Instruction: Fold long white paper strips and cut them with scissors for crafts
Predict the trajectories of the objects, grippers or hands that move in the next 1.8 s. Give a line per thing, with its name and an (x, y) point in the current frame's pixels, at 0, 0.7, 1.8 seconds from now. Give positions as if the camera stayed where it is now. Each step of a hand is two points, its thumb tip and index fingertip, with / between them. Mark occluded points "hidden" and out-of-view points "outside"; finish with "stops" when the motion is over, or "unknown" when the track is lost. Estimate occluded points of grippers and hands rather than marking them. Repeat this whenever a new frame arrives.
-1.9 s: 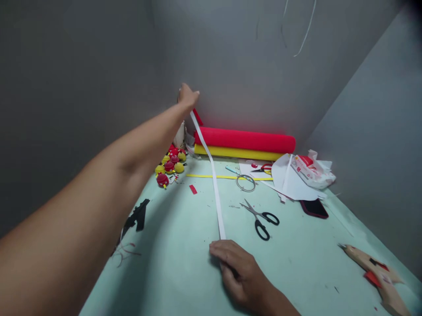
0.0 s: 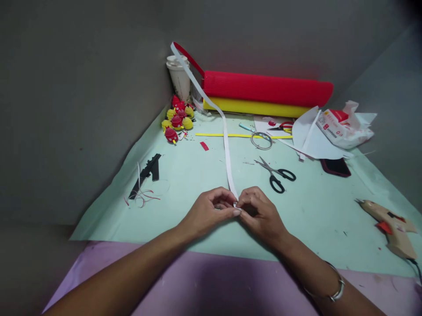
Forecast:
left hand: (240, 212)/(236, 205) (239, 207)/(234, 205) (236, 202)/(231, 205)
right hand: (239, 209)/(237, 209) (241, 208)/(238, 207) (310, 155)/(307, 150)

